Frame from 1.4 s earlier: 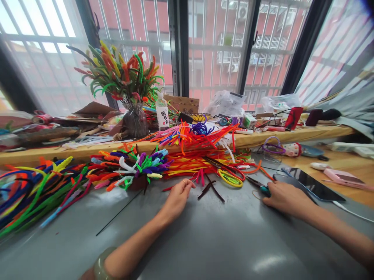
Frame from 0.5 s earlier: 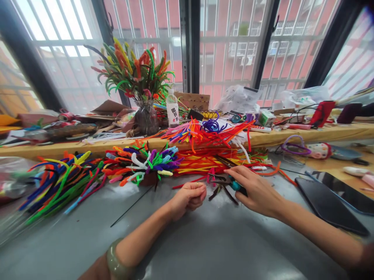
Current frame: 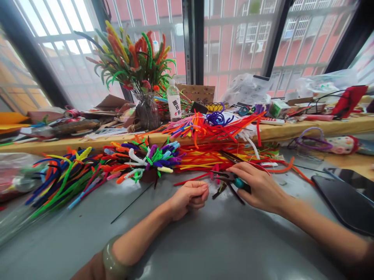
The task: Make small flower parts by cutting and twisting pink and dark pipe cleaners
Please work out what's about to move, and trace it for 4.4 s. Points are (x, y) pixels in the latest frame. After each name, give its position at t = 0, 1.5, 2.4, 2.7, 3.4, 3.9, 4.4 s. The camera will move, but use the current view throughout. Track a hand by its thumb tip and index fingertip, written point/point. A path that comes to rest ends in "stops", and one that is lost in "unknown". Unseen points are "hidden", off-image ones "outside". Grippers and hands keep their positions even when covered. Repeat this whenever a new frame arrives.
teal-handled pliers: (236, 180) (240, 184) (241, 182) (241, 183) (260, 165) (273, 171) (283, 183)
thin silver wire: hidden (209, 178) (208, 179) (209, 181) (203, 192) (203, 179) (201, 179)
left hand: (211, 187)/(202, 198) (204, 185)/(209, 183) (210, 183)/(212, 192) (211, 184)/(212, 196) (210, 188)/(213, 187) (205, 181)/(206, 185) (201, 179)/(204, 178)
right hand: (242, 187)/(227, 172) (244, 190)/(228, 184) (246, 187)/(231, 179) (247, 190)/(231, 183) (260, 169)/(257, 164) (272, 172)/(280, 179) (218, 170)/(213, 171)

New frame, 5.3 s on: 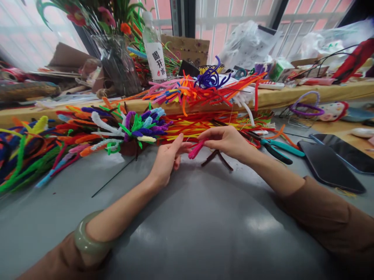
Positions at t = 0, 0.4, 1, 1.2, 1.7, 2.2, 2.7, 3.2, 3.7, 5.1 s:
pink pipe cleaner piece: (196, 149) (197, 154) (200, 149) (190, 150) (195, 143) (198, 139) (199, 138) (199, 136) (200, 133) (203, 145)
thin silver wire: (192, 148) (193, 148) (192, 143) (191, 142) (185, 159) (178, 177) hidden hidden hidden hidden
left hand: (187, 138)/(195, 146) (199, 152)/(198, 152) (194, 147)/(196, 157) (198, 148)/(197, 156) (198, 149)/(201, 157) (198, 150)/(203, 154) (195, 144)/(198, 157) (196, 145)/(203, 155) (198, 146)/(202, 148) (198, 156)/(201, 163)
right hand: (204, 143)/(198, 140) (199, 146)/(194, 140) (203, 142)/(194, 138) (201, 143)/(196, 140) (199, 142)/(197, 144) (200, 140)/(197, 144) (201, 139)/(199, 143) (201, 137)/(198, 143) (201, 136)/(199, 141) (205, 132)/(199, 133)

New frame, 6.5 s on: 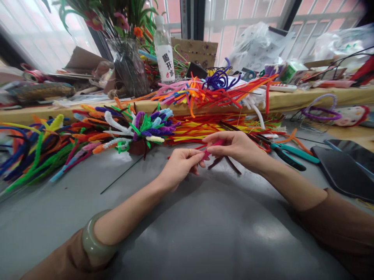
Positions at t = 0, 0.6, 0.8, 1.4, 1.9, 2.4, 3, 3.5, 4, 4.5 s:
pink pipe cleaner piece: (214, 146) (210, 138) (211, 137) (213, 135) (211, 134) (214, 134) (209, 138) (211, 136) stops
left hand: (208, 154)/(208, 162) (209, 151)/(211, 161) (210, 152)/(213, 160) (211, 153)/(212, 151) (211, 153)/(214, 159) (211, 151)/(218, 161) (209, 152)/(211, 159) stops
right hand: (209, 150)/(203, 143) (208, 148)/(203, 149) (209, 148)/(203, 149) (209, 146)/(207, 147) (209, 148)/(205, 151) (210, 148)/(209, 153) (208, 142)/(204, 150) (209, 145)/(204, 149) (210, 144)/(205, 148) (208, 146)/(204, 151)

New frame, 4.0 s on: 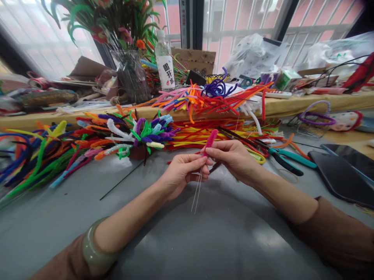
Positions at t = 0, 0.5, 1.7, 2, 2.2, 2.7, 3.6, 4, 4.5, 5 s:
pink pipe cleaner piece: (210, 142) (209, 141) (200, 140) (199, 137) (200, 138) (203, 140) (213, 146) (227, 176) (207, 149) (204, 136)
thin silver wire: (197, 192) (191, 193) (187, 182) (184, 183) (185, 183) hidden hidden hidden hidden hidden
dark brown pipe cleaner piece: (214, 167) (214, 167) (222, 159) (217, 157) (213, 156) (200, 152) (204, 159) (211, 171) (202, 155) (198, 149)
left hand: (207, 158)/(211, 164) (206, 156)/(209, 165) (201, 152)/(202, 157) (200, 152)/(199, 156) (201, 152)/(200, 157) (201, 153)/(202, 159) (203, 155)/(204, 165) (210, 175)/(210, 184) (201, 154)/(202, 163) (199, 148)/(198, 155)
right hand: (208, 150)/(203, 153) (206, 152)/(202, 156) (221, 147)/(215, 147) (226, 143)/(224, 146) (227, 134)/(222, 136) (206, 153)/(203, 157) (207, 161)/(203, 166) (214, 167)/(211, 171) (207, 156)/(207, 158) (201, 151)/(203, 156)

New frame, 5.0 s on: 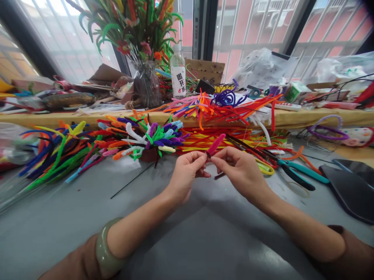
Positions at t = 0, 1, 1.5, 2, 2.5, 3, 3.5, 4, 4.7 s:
pink pipe cleaner piece: (216, 144) (220, 147) (222, 146) (222, 152) (230, 153) (245, 189) (214, 159) (229, 180) (217, 144)
dark brown pipe cleaner piece: (209, 156) (212, 158) (212, 158) (209, 160) (214, 162) (226, 182) (209, 162) stops
left hand: (210, 155)/(209, 162) (216, 162)/(217, 166) (214, 160)/(217, 166) (206, 162)/(212, 165) (213, 163)/(214, 171) (220, 184)/(224, 191) (205, 163)/(206, 164) (211, 179)/(213, 179) (206, 155)/(208, 161)
right hand: (212, 159)/(213, 163) (215, 156)/(211, 159) (215, 155)/(211, 159) (213, 163)/(212, 172) (216, 168)/(214, 176) (225, 177)/(223, 182) (218, 165)/(216, 170) (209, 163)/(211, 169) (216, 167)/(217, 176)

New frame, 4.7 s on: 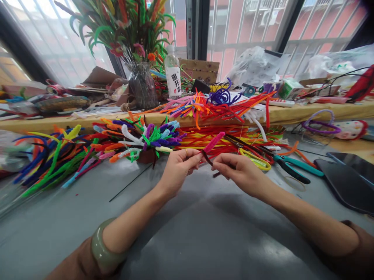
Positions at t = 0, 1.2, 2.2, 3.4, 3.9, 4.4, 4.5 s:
pink pipe cleaner piece: (213, 142) (207, 144) (213, 151) (213, 149) (212, 143) (234, 162) (237, 171)
dark brown pipe cleaner piece: (207, 159) (204, 156) (205, 161) (203, 160) (205, 157) (218, 170) (220, 175)
left hand: (203, 153)/(205, 159) (202, 155)/(203, 164) (205, 156)/(203, 166) (203, 162)/(204, 170) (205, 157)/(203, 161) (216, 172)/(218, 176) (218, 177)/(222, 182)
right hand: (213, 165)/(214, 173) (207, 160)/(204, 164) (210, 165)/(206, 165) (209, 164)/(209, 168) (209, 161)/(213, 169) (220, 173)/(220, 177) (223, 174)/(222, 177)

